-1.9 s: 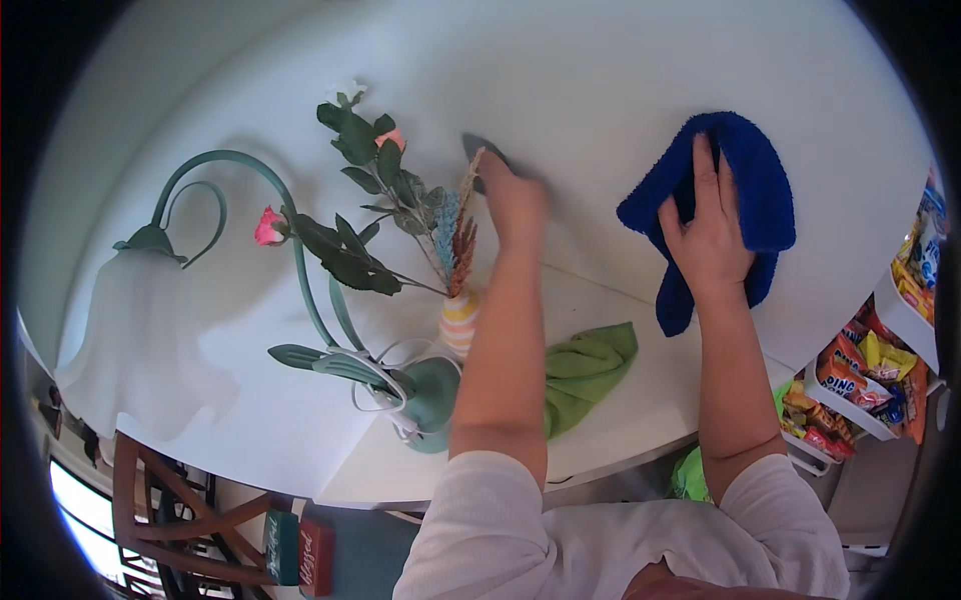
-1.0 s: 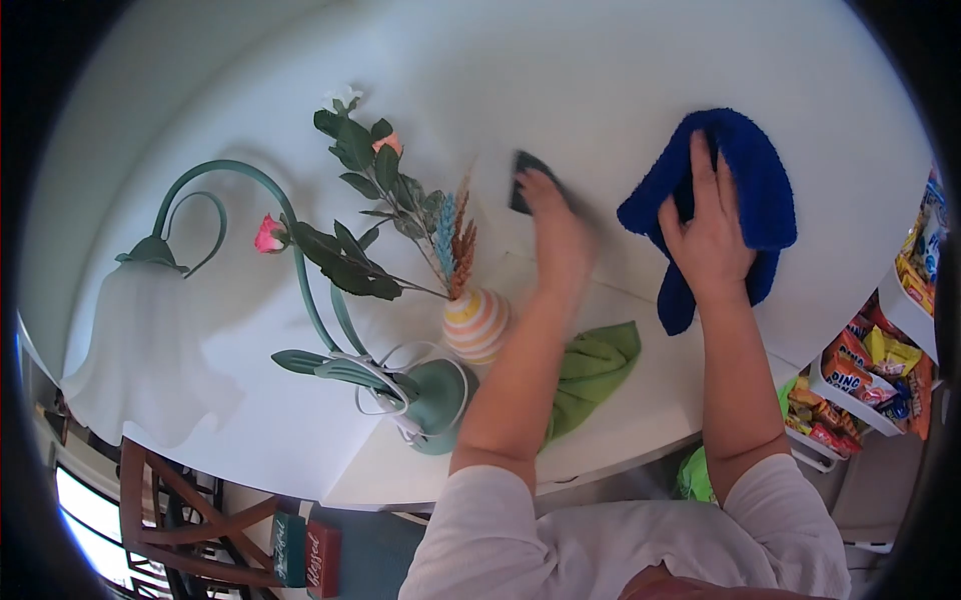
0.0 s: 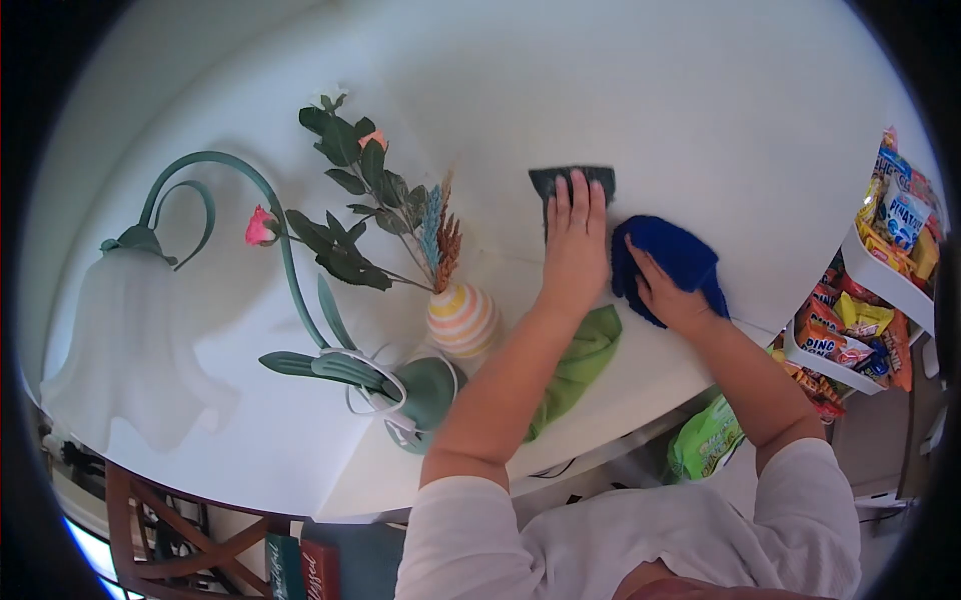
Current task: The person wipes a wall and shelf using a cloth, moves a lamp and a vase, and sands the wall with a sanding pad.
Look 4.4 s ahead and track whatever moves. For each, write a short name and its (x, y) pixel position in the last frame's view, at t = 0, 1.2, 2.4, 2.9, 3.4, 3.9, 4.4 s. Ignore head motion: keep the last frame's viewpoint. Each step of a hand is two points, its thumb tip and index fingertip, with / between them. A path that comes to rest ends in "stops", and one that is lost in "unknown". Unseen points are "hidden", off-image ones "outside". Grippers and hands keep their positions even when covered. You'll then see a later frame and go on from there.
dark green sanding pad: (572, 192) (567, 217) (565, 191) (499, 178) (551, 289) (518, 289) (520, 293)
blue cloth: (668, 265) (666, 268) (668, 267) (658, 269) (686, 123) (571, 256) (511, 165)
left hand: (585, 217)/(587, 169) (590, 250)/(576, 203) (583, 232)/(563, 185) (542, 211)/(508, 171) (553, 304)/(528, 259) (532, 307)/(496, 274) (531, 308)/(496, 280)
right hand: (646, 278)/(632, 244) (646, 286)/(631, 253) (640, 283)/(630, 251) (642, 287)/(632, 252) (646, 131)/(645, 65) (561, 260)/(531, 230) (492, 161)/(482, 147)

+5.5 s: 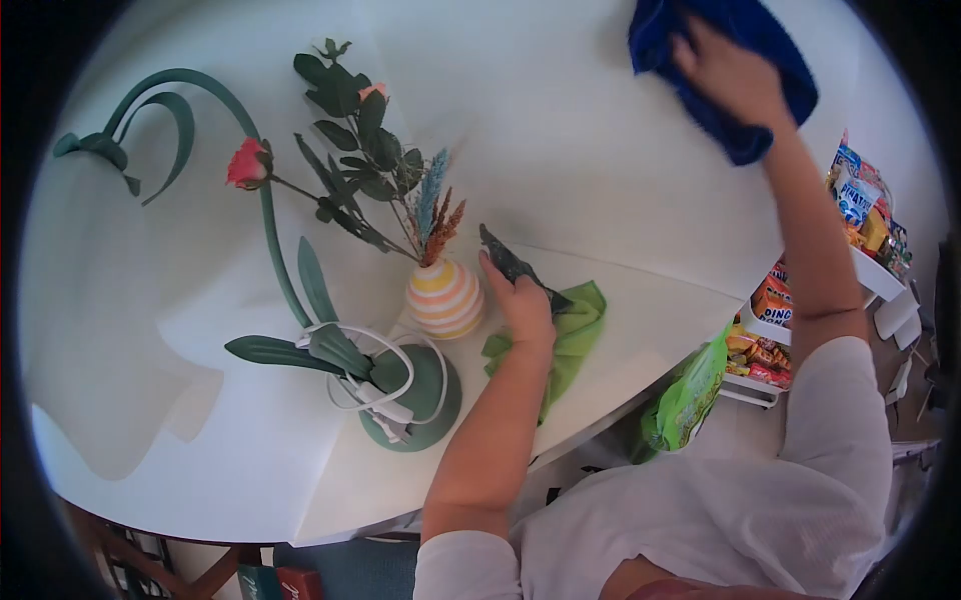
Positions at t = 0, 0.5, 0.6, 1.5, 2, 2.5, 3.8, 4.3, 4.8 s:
dark green sanding pad: (517, 268) (520, 268) (521, 267) (567, 239) (556, 238) (523, 224) (507, 219) (538, 221) (482, 222)
blue cloth: (724, 63) (657, 131) (695, 100) (662, 238) (660, 239) (657, 239) stops
left hand: (524, 279)/(484, 252) (525, 278)/(489, 253) (525, 278)/(487, 253) (544, 227)/(514, 208) (578, 214)/(535, 215) (548, 209)/(515, 208) (533, 199)/(502, 199) (545, 196)/(511, 201) (492, 194)/(465, 205)
right hand: (670, 59)/(673, 27) (652, 149)/(633, 122) (669, 93)/(653, 55) (644, 246)/(639, 207) (645, 246)/(643, 213) (646, 249)/(642, 215) (644, 260)/(642, 225) (643, 260)/(643, 227) (640, 258)/(637, 221)

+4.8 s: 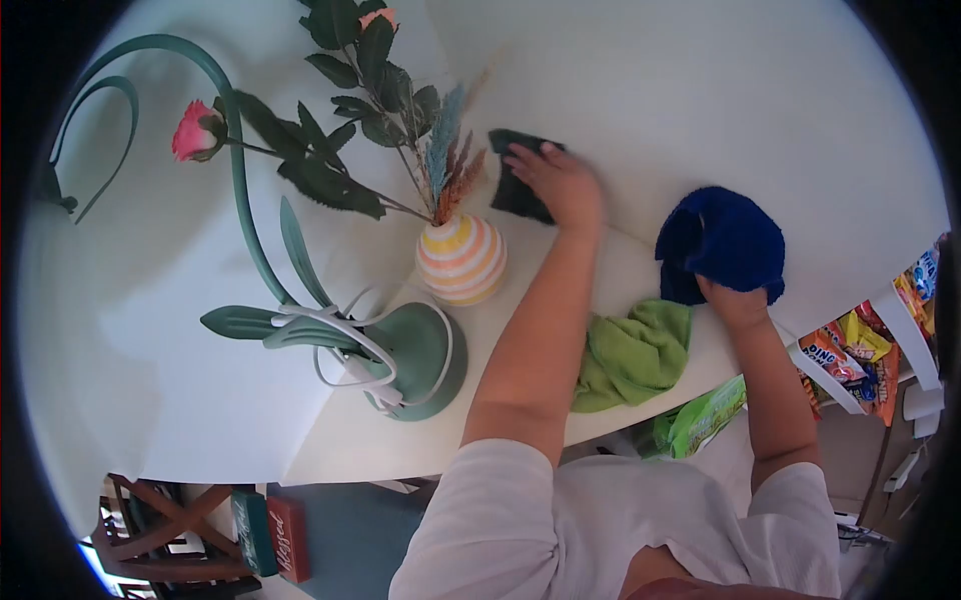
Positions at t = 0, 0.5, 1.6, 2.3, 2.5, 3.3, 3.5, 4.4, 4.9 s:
dark green sanding pad: (526, 175) (504, 165) (500, 173) (534, 177) (566, 184) (543, 158) (524, 134) (523, 138) (598, 141)
blue cloth: (719, 243) (716, 242) (716, 246) (711, 244) (711, 244) (713, 244) (714, 245) (745, 245) (794, 278)
left hand: (541, 146)/(509, 151) (517, 139)/(492, 141) (522, 157)/(495, 156) (549, 148)/(516, 150) (593, 161)/(549, 155) (573, 138)/(525, 134) (552, 117)/(504, 115) (579, 137)/(528, 109) (658, 186)/(639, 132)
right hand: (701, 260)/(708, 217) (698, 259)/(702, 215) (696, 270)/(702, 229) (695, 266)/(698, 224) (694, 264)/(697, 219) (695, 261)/(698, 219) (694, 259)/(696, 211) (722, 250)/(750, 218) (764, 267)/(799, 242)

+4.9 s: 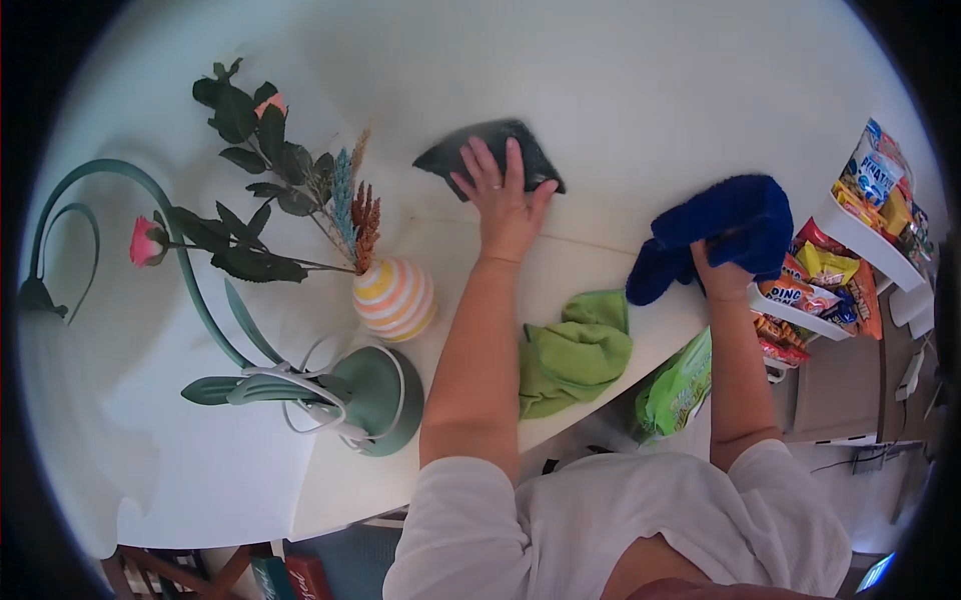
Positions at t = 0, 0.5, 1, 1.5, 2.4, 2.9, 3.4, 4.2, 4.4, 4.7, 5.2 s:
dark green sanding pad: (490, 159) (510, 159) (542, 166) (571, 176) (566, 184) (627, 172) (663, 179) (633, 195) (548, 180) (656, 201) (462, 217)
blue cloth: (719, 229) (717, 232) (713, 230) (713, 230) (713, 229) (723, 237) (740, 258) (734, 258) (736, 259) (734, 258) (682, 237)
left hand: (559, 184)/(525, 139) (577, 202)/(546, 147) (586, 215)/(576, 159) (595, 225)/(594, 170) (582, 234)/(598, 192) (640, 231)/(671, 186) (664, 237)/(696, 196) (639, 247)/(669, 208) (585, 231)/(603, 187) (659, 252)/(696, 217) (456, 212)/(444, 203)
right hand: (687, 229)/(715, 194) (685, 225)/(711, 193) (682, 222)/(703, 194) (682, 223)/(701, 194) (675, 223)/(698, 185) (705, 239)/(723, 204) (721, 258)/(744, 227) (712, 259)/(737, 226) (715, 258)/(740, 226) (710, 262)/(735, 227) (661, 242)/(653, 216)

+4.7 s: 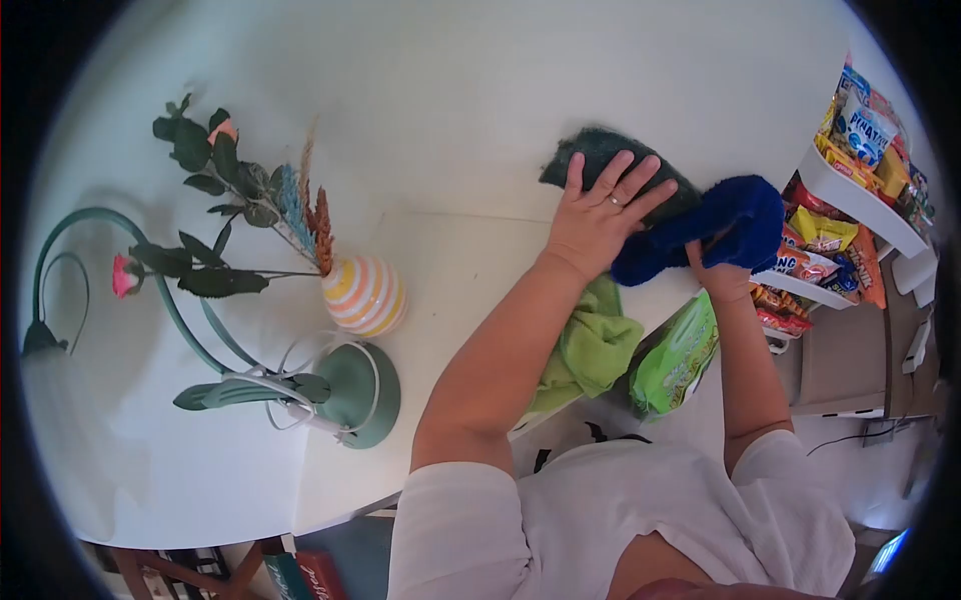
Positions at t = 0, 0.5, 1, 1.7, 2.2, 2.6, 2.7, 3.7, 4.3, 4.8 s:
dark green sanding pad: (617, 172) (418, 210) (385, 214) (404, 229) (386, 229) (414, 220) (412, 221) (401, 221) (402, 225) (410, 213)
blue cloth: (712, 226) (644, 208) (464, 192) (565, 207) (416, 183) (578, 212) (678, 222) (493, 54) (426, 155) (291, 38)
left hand: (628, 226)/(661, 186) (409, 205)/(401, 198) (404, 219)/(382, 215) (394, 229)/(392, 237) (401, 227)/(405, 233) (399, 226)/(403, 231) (399, 224)/(405, 230) (398, 220)/(401, 227) (403, 220)/(398, 227) (410, 214)/(405, 214)
right hand: (687, 233)/(710, 194) (623, 215)/(611, 188) (484, 228)/(486, 225) (572, 238)/(560, 231) (423, 222)/(419, 216) (575, 234)/(562, 218) (656, 246)/(639, 224) (509, 81)/(526, 82) (401, 166)/(379, 151) (273, 62)/(286, 49)

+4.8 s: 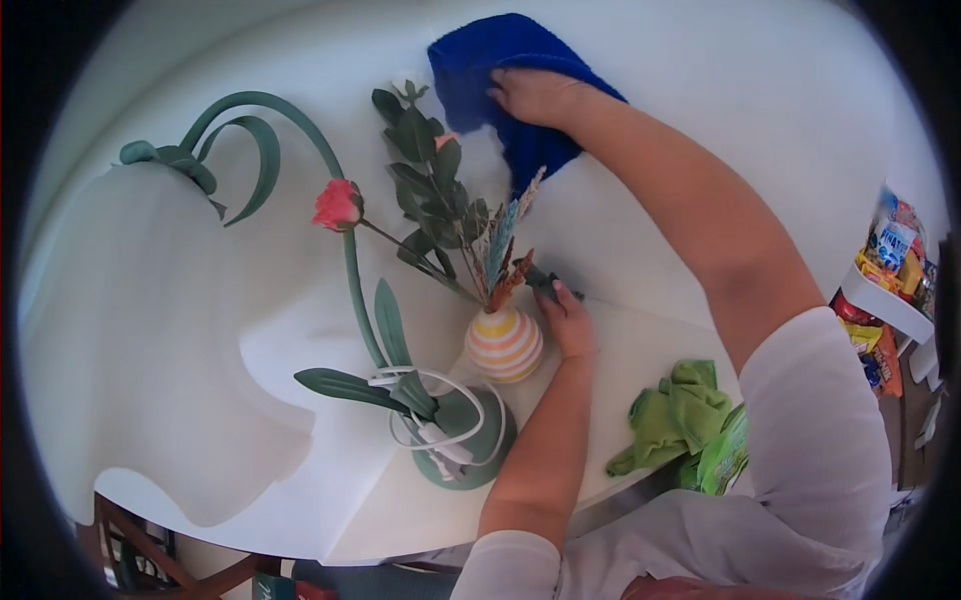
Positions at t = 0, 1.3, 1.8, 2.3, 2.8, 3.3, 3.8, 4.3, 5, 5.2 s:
dark green sanding pad: (550, 283) (554, 175) (553, 182) (531, 164) (519, 137) (503, 136) (506, 129) (513, 166) (517, 216) (525, 147)
blue cloth: (512, 91) (619, 288) (616, 286) (613, 289) (611, 287) (610, 285) (611, 284) hidden hidden hidden
left hand: (556, 284)/(540, 284) (583, 165)/(532, 156) (581, 174)/(539, 161) (561, 154)/(521, 147) (554, 119)/(506, 118) (533, 129)/(493, 114) (539, 125)/(499, 115) (538, 165)/(501, 155) (528, 195)/(499, 191) (550, 146)/(510, 137)
right hand: (494, 105)/(501, 98) (589, 299)/(577, 295) (587, 296)/(574, 291) (582, 291)/(572, 283) unknown

